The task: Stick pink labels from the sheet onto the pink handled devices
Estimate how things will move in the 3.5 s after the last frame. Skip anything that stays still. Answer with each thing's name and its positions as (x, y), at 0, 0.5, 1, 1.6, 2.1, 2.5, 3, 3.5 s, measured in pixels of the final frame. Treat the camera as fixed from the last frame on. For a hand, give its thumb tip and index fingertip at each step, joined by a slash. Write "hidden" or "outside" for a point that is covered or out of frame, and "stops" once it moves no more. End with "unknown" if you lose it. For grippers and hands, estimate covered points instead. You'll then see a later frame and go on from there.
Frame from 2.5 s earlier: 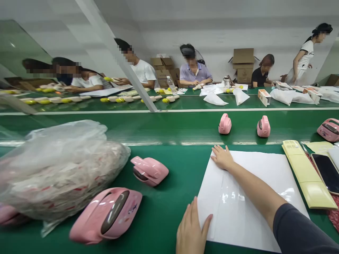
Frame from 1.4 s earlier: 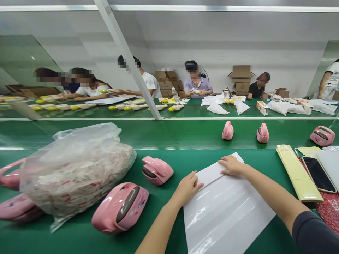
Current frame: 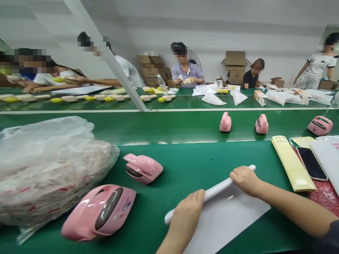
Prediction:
white glossy backing sheet: (220, 208) (222, 209) (216, 202) (218, 204) (215, 206) (218, 206) stops
left hand: (191, 203)/(203, 197) (201, 217)/(209, 200) (197, 205)/(205, 197) (215, 203)/(218, 189) (222, 208)/(228, 191) (212, 210)/(205, 192) (214, 200)/(212, 186) (209, 203)/(203, 187)
right hand: (234, 178)/(232, 180) (239, 203)/(230, 182) (240, 183)/(235, 183) (238, 212)/(231, 197) (211, 212)/(210, 187) (234, 200)/(235, 178) (219, 196)/(218, 178) (237, 179)/(236, 167)

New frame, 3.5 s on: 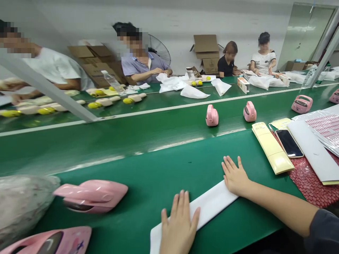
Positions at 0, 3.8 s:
pink handled device: (249, 112) (214, 137)
left hand: (194, 208)/(187, 194) (208, 209)/(214, 197)
right hand: (221, 176)/(220, 163) (221, 130)/(215, 123)

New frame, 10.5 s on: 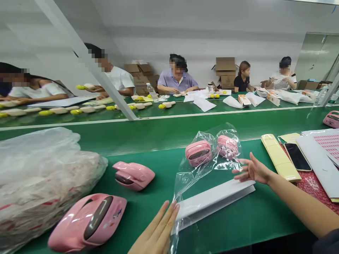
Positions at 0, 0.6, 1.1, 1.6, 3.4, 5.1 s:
clear plastic film: (204, 169) (197, 185) (206, 203) (217, 194) (214, 193) (212, 230)
right hand: (246, 154)/(234, 161) (253, 169)/(251, 156) (278, 188)/(270, 170) (268, 139)/(265, 152) (256, 171)/(248, 166) (251, 207)/(238, 212)

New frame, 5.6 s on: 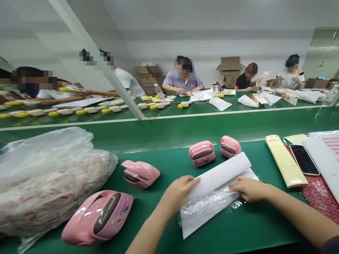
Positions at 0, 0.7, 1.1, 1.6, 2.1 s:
white glossy backing sheet: (216, 190) (220, 201) (222, 208) (225, 208) (229, 212)
clear plastic film: (213, 201) (218, 225) (217, 217) (222, 201) (226, 201)
left hand: (195, 187)/(201, 180) (201, 194)/(206, 190) (199, 186)/(202, 186) (199, 207)/(214, 201) (213, 219)/(216, 205)
right hand: (241, 194)/(229, 196) (249, 202)/(234, 207) (231, 201)/(223, 193) (235, 208)/(230, 198) (234, 173)/(231, 170)

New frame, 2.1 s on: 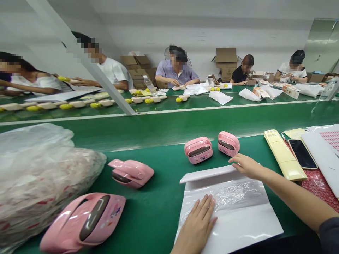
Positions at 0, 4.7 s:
sheet of pink labels: (332, 142) (284, 192)
left hand: (212, 216)/(215, 201) (239, 182)/(234, 196)

